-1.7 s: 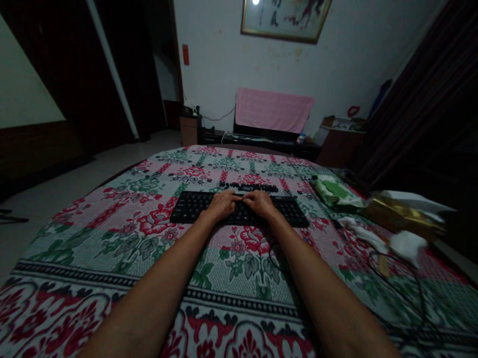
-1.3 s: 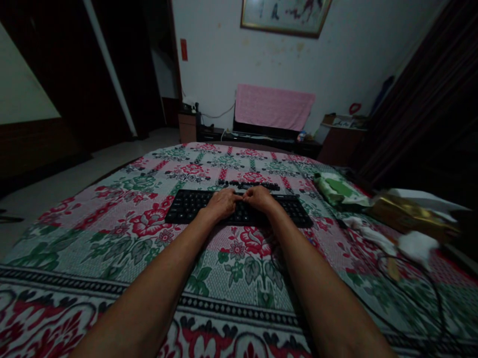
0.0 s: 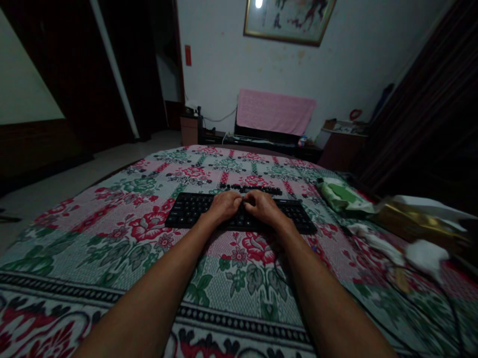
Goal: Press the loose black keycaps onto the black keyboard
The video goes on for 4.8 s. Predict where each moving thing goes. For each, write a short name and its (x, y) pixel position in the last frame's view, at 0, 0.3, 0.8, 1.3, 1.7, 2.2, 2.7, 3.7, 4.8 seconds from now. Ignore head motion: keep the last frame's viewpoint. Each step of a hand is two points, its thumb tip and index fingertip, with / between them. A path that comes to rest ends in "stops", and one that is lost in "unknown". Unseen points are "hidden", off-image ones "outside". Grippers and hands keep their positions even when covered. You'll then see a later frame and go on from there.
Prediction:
right hand: (248, 204)/(244, 201) (248, 201)/(242, 199) (241, 201)/(242, 197) (243, 199)/(238, 193) (250, 196)/(247, 191) (249, 203)/(244, 198) stops

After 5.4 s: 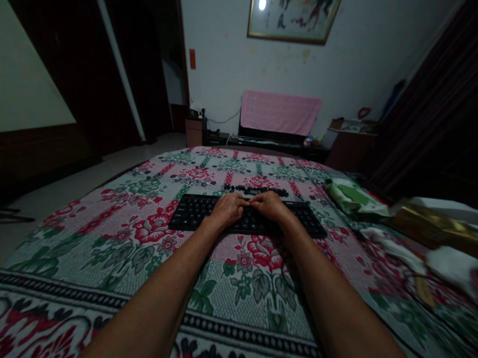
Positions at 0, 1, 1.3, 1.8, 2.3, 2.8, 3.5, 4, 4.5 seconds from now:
small black keycap: hidden hidden hidden (247, 189) (254, 187) (255, 197) (239, 188) (254, 195) (255, 200)
left hand: (241, 207)/(250, 204) (238, 202)/(244, 200) (238, 202)/(244, 200) (238, 203)/(245, 201) (239, 198)/(243, 192) (251, 202)/(254, 196) (241, 193)/(239, 190) (252, 200)/(255, 198) (246, 200)/(253, 199)
right hand: (252, 204)/(248, 204) (256, 194)/(252, 192) (251, 189)/(249, 188) (248, 191)/(247, 190) (256, 185)/(256, 191) (255, 196)/(255, 199) (248, 191)/(240, 190) (260, 198)/(253, 198) (259, 208)/(255, 205)

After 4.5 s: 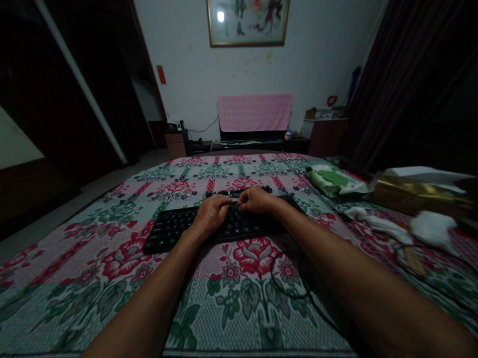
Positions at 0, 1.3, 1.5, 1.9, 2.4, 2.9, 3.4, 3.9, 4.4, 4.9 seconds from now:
left hand: (226, 205)/(233, 202) (229, 213)/(240, 208) stops

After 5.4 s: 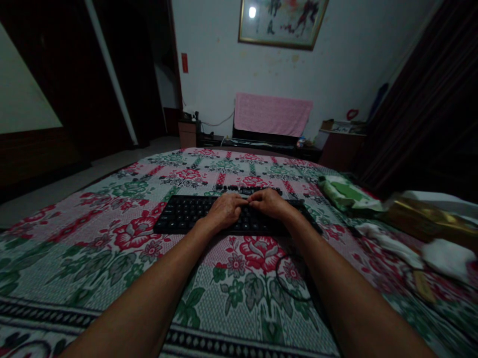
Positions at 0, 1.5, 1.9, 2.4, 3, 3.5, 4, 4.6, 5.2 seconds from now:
left hand: (238, 208)/(250, 204) (239, 207)/(249, 205) (239, 208)/(250, 204) (237, 205)/(245, 200) (237, 206)/(248, 203) (238, 208)/(250, 206) (239, 209)/(250, 205) (236, 204)/(244, 194) (228, 199)/(238, 193)

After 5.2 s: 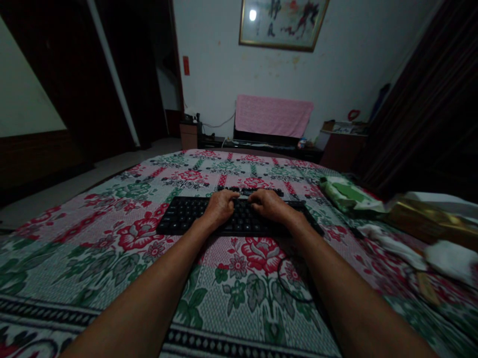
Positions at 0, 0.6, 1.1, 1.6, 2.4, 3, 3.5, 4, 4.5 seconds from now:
left hand: (230, 201)/(239, 195) (231, 204)/(242, 199) (233, 206)/(244, 201) (234, 207)/(246, 202) (239, 208)/(250, 203) (238, 205)/(246, 203) stops

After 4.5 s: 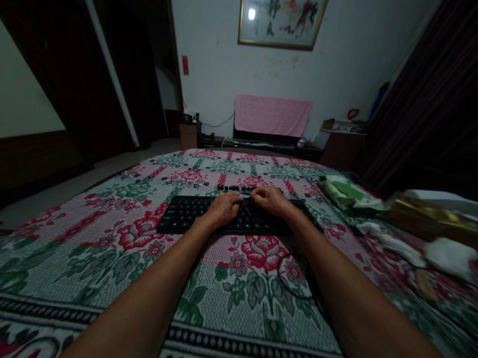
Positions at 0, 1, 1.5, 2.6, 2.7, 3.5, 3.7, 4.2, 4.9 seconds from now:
left hand: (238, 205)/(245, 202) (238, 205)/(244, 200) (243, 203)/(247, 206) (242, 200)/(243, 206) (242, 201)/(243, 206) (241, 198)/(242, 204) (241, 197)/(242, 202) (241, 197)/(242, 200) (239, 192)/(239, 198)
right hand: (253, 196)/(251, 200) (255, 204)/(251, 202) (252, 203)/(249, 203) (250, 205)/(245, 197) (249, 205)/(245, 198) (248, 202)/(240, 197) (250, 202)/(238, 195) (246, 202)/(241, 193) (254, 200)/(248, 195)

